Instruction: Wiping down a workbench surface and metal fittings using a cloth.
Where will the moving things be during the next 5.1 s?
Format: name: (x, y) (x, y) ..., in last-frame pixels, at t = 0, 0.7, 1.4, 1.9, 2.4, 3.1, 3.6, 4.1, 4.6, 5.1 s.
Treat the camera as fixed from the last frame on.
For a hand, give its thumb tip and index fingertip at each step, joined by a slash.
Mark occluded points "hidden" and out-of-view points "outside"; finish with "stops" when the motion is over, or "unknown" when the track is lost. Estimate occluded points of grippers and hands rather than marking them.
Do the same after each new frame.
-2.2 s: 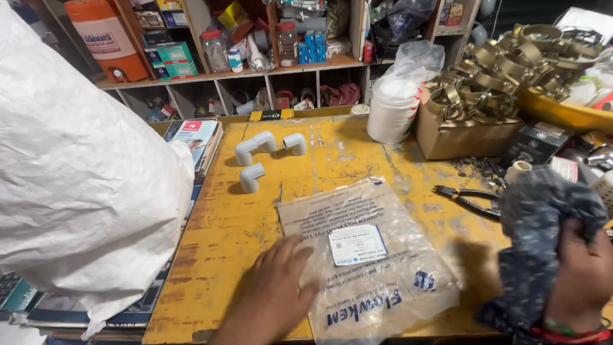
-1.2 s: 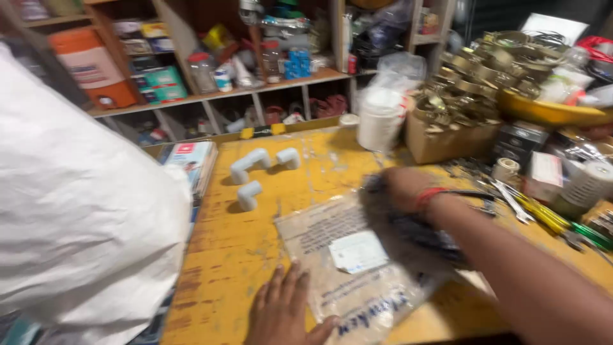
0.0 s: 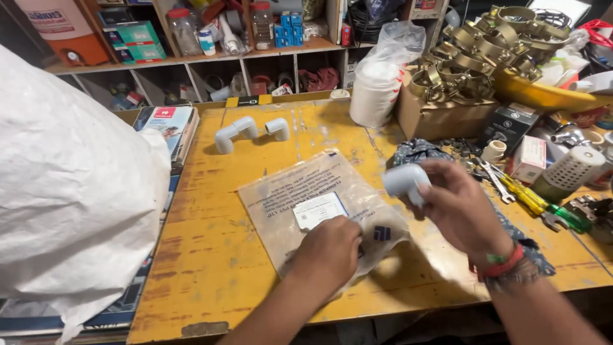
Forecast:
clear printed plastic bag: (316, 216) (319, 215) (302, 198) (300, 191) (285, 213) (282, 208) (288, 201) (288, 201) (286, 203) (280, 206)
grey PVC elbow fitting: (407, 181) (397, 244) (376, 202) (360, 187) (333, 193) hidden hidden hidden hidden hidden
grey PVC elbow fitting: (278, 127) (278, 127) (278, 127) (278, 127) (278, 127) (281, 118) (284, 111) (357, 138) (325, 177) hidden
left hand: (354, 242)/(353, 238) (358, 226)/(354, 219) (337, 200)/(349, 187) (340, 200)/(356, 172) (324, 190)/(331, 165) (315, 187)/(324, 171) (316, 188)/(326, 168) (321, 191)/(333, 160) (312, 185)/(323, 152) (286, 167)/(297, 133)
right hand: (424, 190)/(419, 169) (405, 271)/(406, 242) (390, 218)/(377, 204) (373, 208)/(367, 190) (334, 158)/(334, 151) (277, 133)/(271, 126) (283, 106)/(288, 95) (372, 130)/(363, 118) (335, 190)/(336, 170) (322, 184)/(305, 153)

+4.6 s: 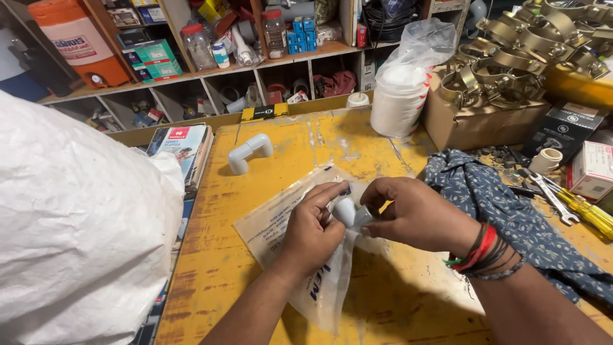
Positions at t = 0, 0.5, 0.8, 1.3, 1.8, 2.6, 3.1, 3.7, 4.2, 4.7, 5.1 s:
clear printed plastic bag: (306, 244) (301, 251) (273, 214) (320, 257) (321, 278) (320, 289) (306, 228) (299, 240) (305, 247) (310, 242) (339, 284)
grey PVC elbow fitting: (261, 144) (261, 144) (261, 144) (261, 144) (330, 117) (376, 276) hidden hidden hidden hidden hidden
grey PVC elbow fitting: (239, 158) (239, 158) (239, 158) (239, 158) (239, 158) (239, 158) (239, 158) (239, 158) (239, 158) (256, 150) (428, 219)
left hand: (336, 223)/(346, 184) (306, 206)/(317, 165) (250, 185)/(262, 144) (311, 234)/(346, 203) (333, 251)/(374, 212) (368, 308)/(395, 251) (300, 172)/(316, 143) (306, 182)/(331, 145) (381, 276)/(417, 240) (380, 271)/(412, 241) (367, 255)/(400, 214)
right hand: (364, 232)/(363, 206) (348, 226)/(328, 191) (348, 169)/(347, 165) (274, 154)/(251, 124) (337, 124)/(339, 105) (391, 281)/(391, 265) (364, 207)/(354, 201) (388, 140)/(369, 136) (269, 161)/(246, 141) (261, 157)/(253, 132) (432, 248)/(452, 225)

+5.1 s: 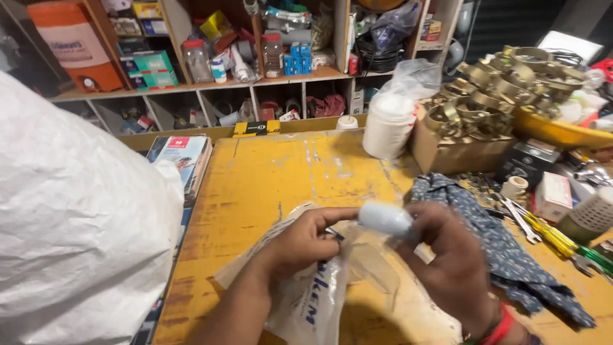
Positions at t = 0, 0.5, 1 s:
clear printed plastic bag: (311, 278) (304, 288) (287, 287)
left hand: (337, 252)/(366, 217) (314, 250)/(341, 210) outside/(292, 292)
right hand: (390, 245)/(406, 225) (381, 256)/(368, 224) (341, 231)/(334, 217)

